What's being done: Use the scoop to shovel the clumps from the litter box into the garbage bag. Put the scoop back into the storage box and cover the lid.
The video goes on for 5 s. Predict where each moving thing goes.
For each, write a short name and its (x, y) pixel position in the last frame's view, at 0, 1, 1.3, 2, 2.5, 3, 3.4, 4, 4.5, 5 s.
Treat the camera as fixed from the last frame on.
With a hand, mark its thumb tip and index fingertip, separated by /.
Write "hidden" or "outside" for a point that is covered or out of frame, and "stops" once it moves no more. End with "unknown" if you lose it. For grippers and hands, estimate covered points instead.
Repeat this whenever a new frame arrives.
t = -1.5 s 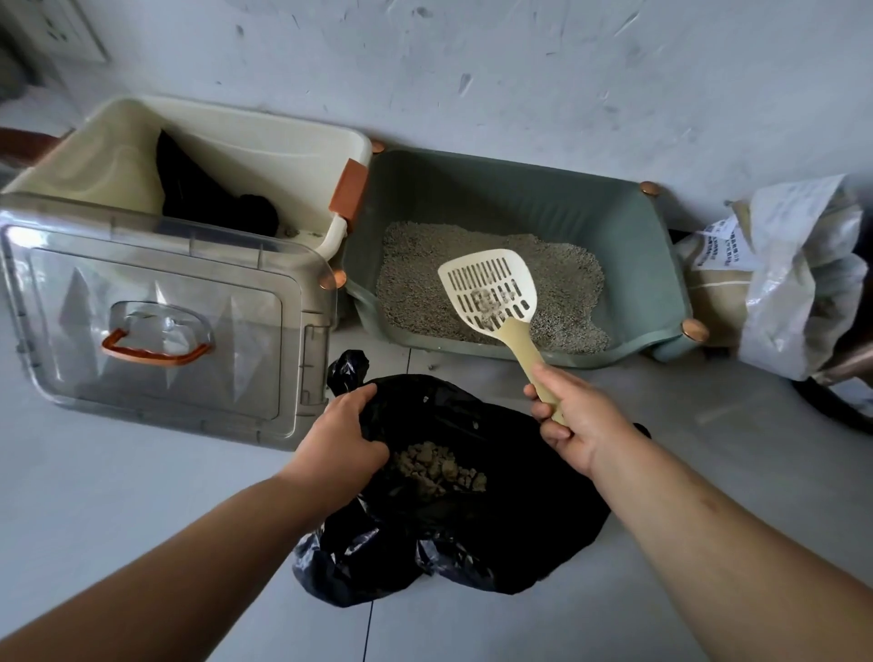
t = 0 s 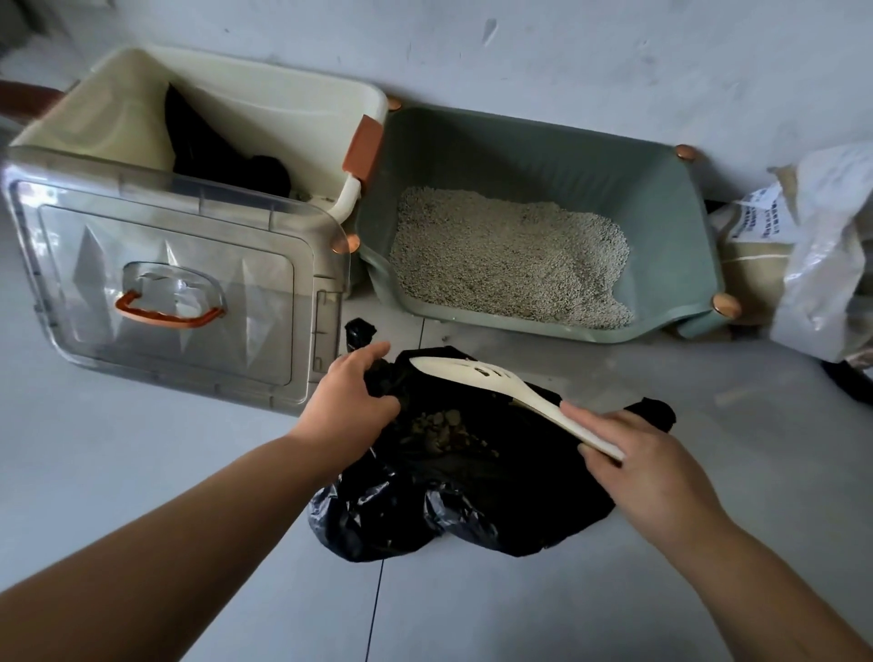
cream slotted litter scoop: (502, 384) (492, 420) (486, 417) (490, 402) (402, 219) (258, 162) (285, 194) hidden hidden hidden
clear storage box lid with orange handle: (175, 284) (175, 284) (175, 284) (175, 284) (175, 284) (175, 284) (194, 291) (202, 287) (231, 187) (259, 142)
left hand: (389, 403)/(385, 340) (342, 372)/(373, 353) (347, 371)/(372, 345) (325, 393)/(350, 352) (307, 375)/(304, 349) (202, 356)/(167, 340) (160, 303)/(189, 318) (159, 302)/(167, 294) (127, 273)/(148, 276) (165, 174)/(151, 204)
right hand: (578, 449)/(558, 400) (580, 493)/(549, 443) (580, 502)/(550, 449) (585, 475)/(561, 430) (473, 323)/(474, 280) (341, 144)/(332, 154) (329, 164)/(334, 139) (281, 276)/(281, 273) (316, 118)/(306, 113) (299, 172)/(333, 128)

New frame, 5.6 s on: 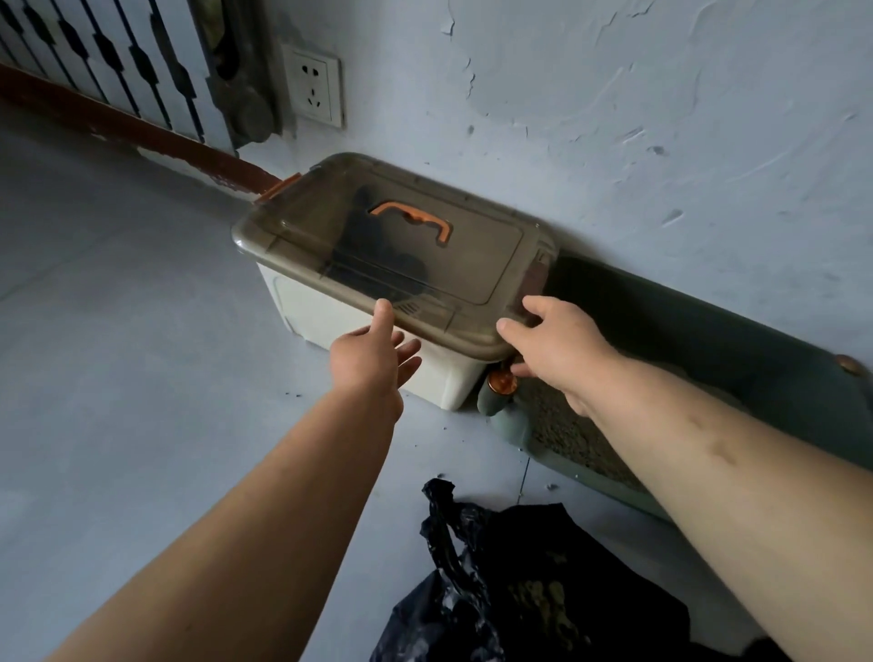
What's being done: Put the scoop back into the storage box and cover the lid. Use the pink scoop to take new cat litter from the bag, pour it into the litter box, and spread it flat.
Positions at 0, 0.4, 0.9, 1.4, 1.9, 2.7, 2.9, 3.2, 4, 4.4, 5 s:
clear storage box lid with orange handle: (401, 251) (386, 229) stops
left hand: (386, 299)/(389, 326) (512, 385)/(522, 400) (770, 517)/(753, 507) outside outside outside outside outside outside outside outside
right hand: (501, 317)/(525, 288) (576, 355)/(588, 320) (830, 478)/(817, 492) outside outside outside outside outside outside outside outside

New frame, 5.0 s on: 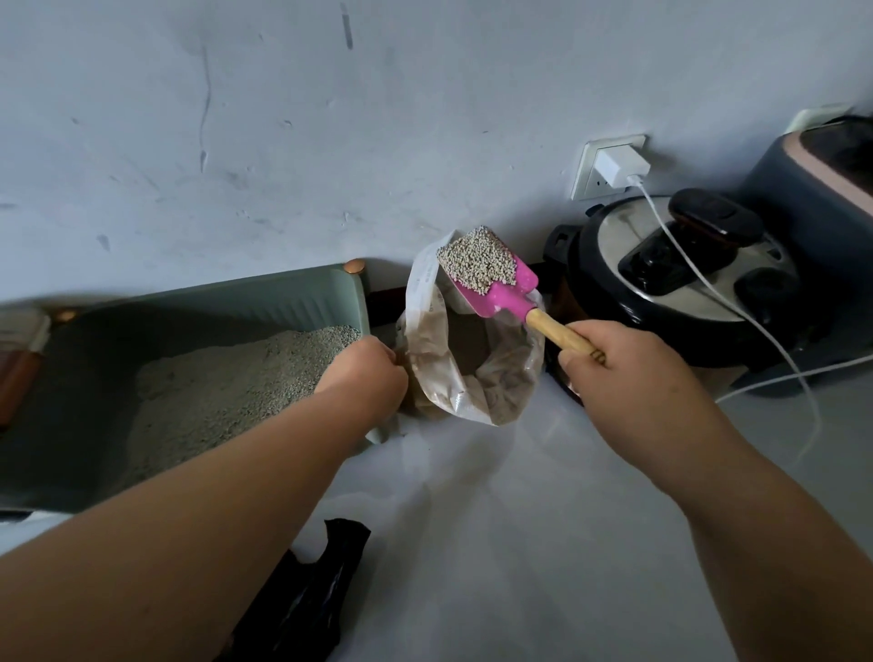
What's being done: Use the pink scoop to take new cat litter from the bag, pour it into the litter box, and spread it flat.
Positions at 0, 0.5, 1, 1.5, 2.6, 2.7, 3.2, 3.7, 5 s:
pink scoop with wooden handle: (505, 292) (352, 302) (203, 398) (202, 422) (225, 403) (205, 404) (136, 456) (142, 465) (284, 421)
left hand: (387, 373)/(399, 379) (291, 400)/(294, 407) (139, 480)/(140, 481) (132, 497)/(140, 487) (141, 506)/(148, 498) (139, 508)/(146, 499) (69, 566)/(79, 555) (81, 552)/(92, 539) (214, 405)/(218, 397)
right hand: (566, 348)/(557, 363) (428, 333)/(421, 346) (266, 401)/(271, 408) (274, 408)/(275, 420) (296, 394)/(287, 395) (276, 397)/(268, 401) (206, 449)/(199, 439) (213, 457)/(201, 444) (378, 435)/(345, 410)

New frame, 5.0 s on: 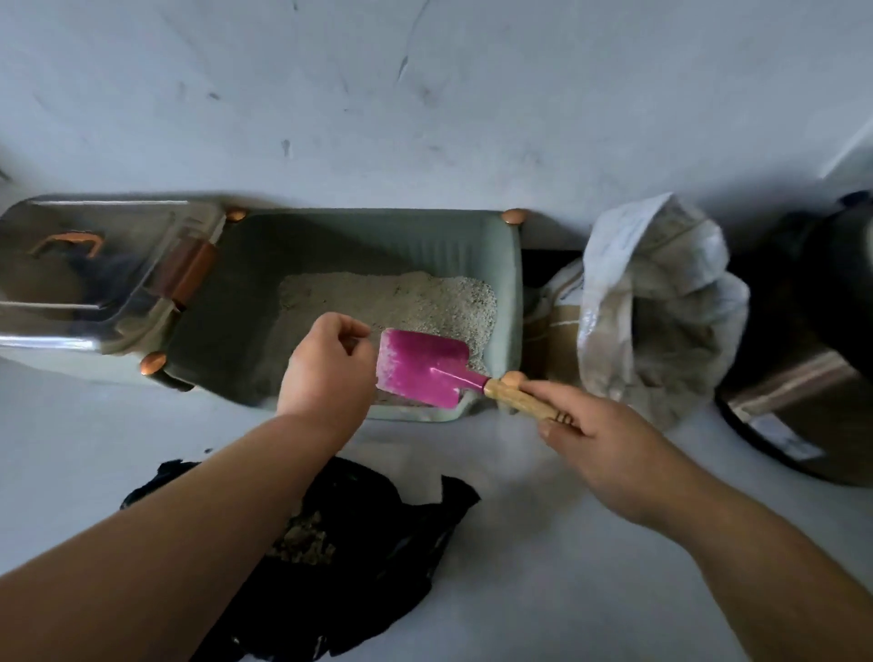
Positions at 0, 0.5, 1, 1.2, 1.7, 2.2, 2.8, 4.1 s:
pink scoop with wooden handle: (450, 374) (718, 340) (663, 351) (631, 338) (624, 327) (647, 350) (679, 360) (785, 291)
left hand: (366, 337)/(371, 329) (587, 308)/(553, 319) (606, 338)/(571, 350) (585, 340)/(568, 354) (583, 353)/(569, 362) (592, 337)/(577, 349) (586, 335)/(569, 350) (524, 316)/(526, 324)
right hand: (533, 413)/(501, 376) (806, 451)/(779, 407) (688, 369)/(683, 397) (646, 352)/(652, 359) (631, 338)/(627, 354) (686, 383)/(673, 383) (734, 417)/(715, 398) outside/(833, 359)

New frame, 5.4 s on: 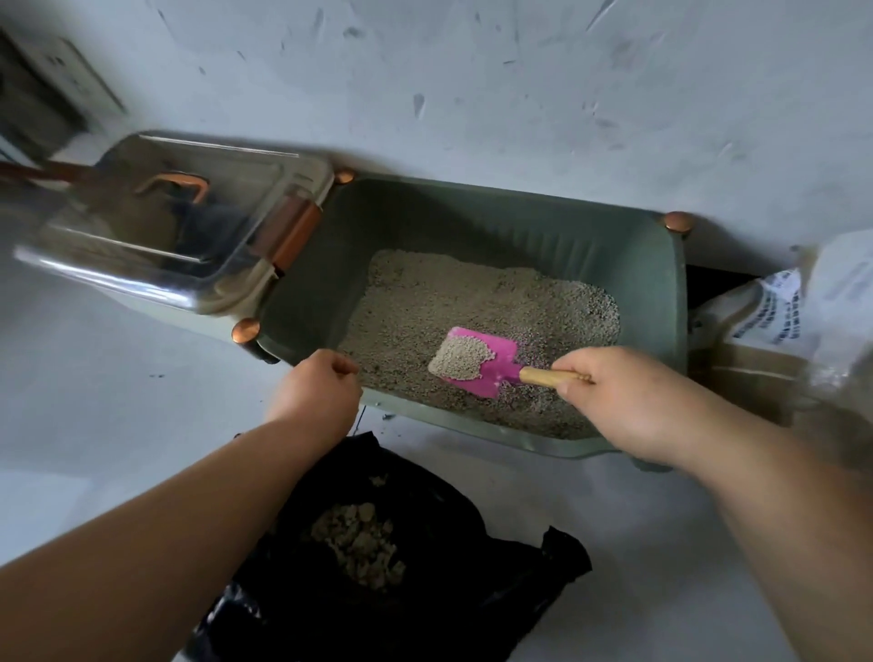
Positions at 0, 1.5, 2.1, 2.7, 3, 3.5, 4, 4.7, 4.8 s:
pink scoop with wooden handle: (499, 367) (489, 352) (569, 344) (565, 303) (532, 327) (411, 311) (409, 287) (426, 333) (450, 338)
left hand: (346, 377)/(357, 375) (360, 376)/(374, 373) (374, 379)/(386, 376) (392, 384)/(405, 382) (373, 384)/(387, 382) (321, 398)/(337, 394) (295, 407)/(311, 399) (320, 400)/(334, 395) (327, 399)/(340, 394)
right hand: (558, 377)/(559, 401) (535, 365)/(528, 328) (644, 337)/(586, 330) (638, 313)/(597, 296) (586, 335)/(566, 318) (445, 350)/(441, 323) (442, 327)/(445, 296) (501, 322)/(453, 307) (533, 326)/(474, 316)

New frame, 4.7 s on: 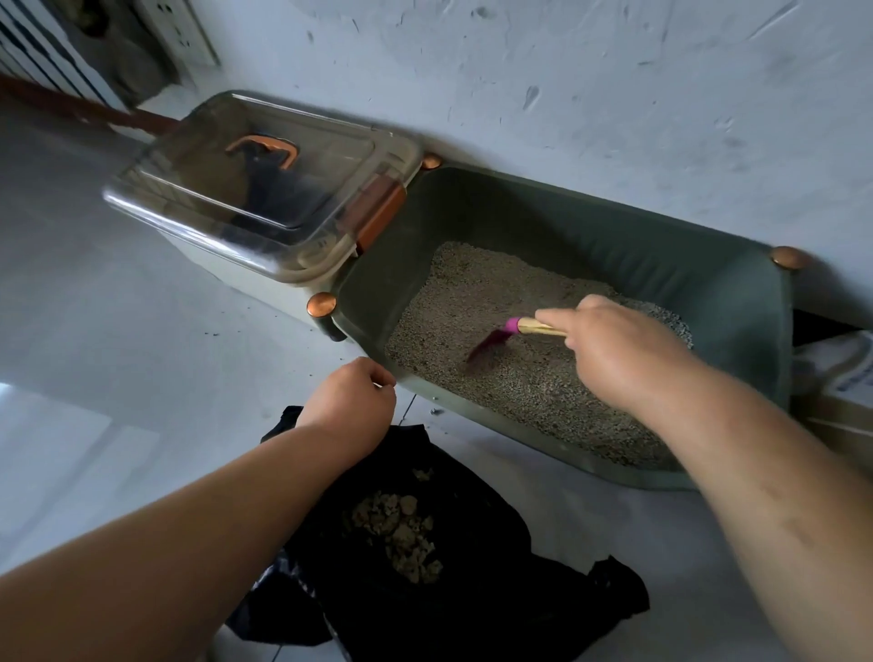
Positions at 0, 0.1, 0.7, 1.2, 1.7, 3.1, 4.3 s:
pink scoop with wooden handle: (502, 334) (527, 343) (641, 400) outside outside outside outside
left hand: (383, 385)/(396, 382) (391, 385)/(404, 382) (500, 378)/(511, 383) (722, 415)/(732, 424) outside outside (861, 443)/outside
right hand: (586, 335)/(535, 312) (620, 344)/(556, 325) (754, 397)/(661, 357) outside outside outside outside

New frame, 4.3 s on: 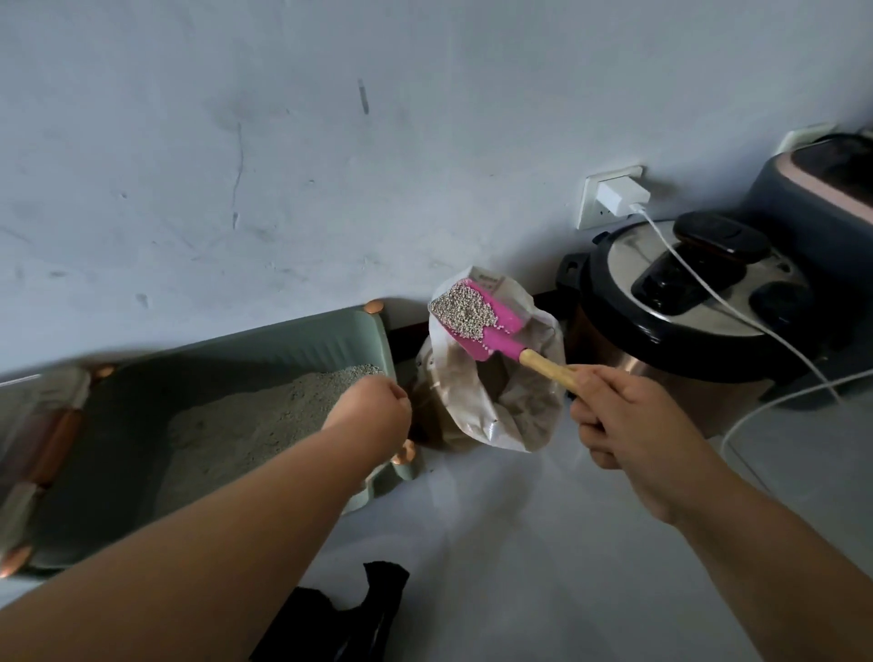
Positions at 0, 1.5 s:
pink scoop with wooden handle: (494, 336) (235, 449)
left hand: (395, 399)/(410, 415) (102, 550)/(119, 552)
right hand: (577, 371)/(548, 375) (276, 439)/(276, 451)

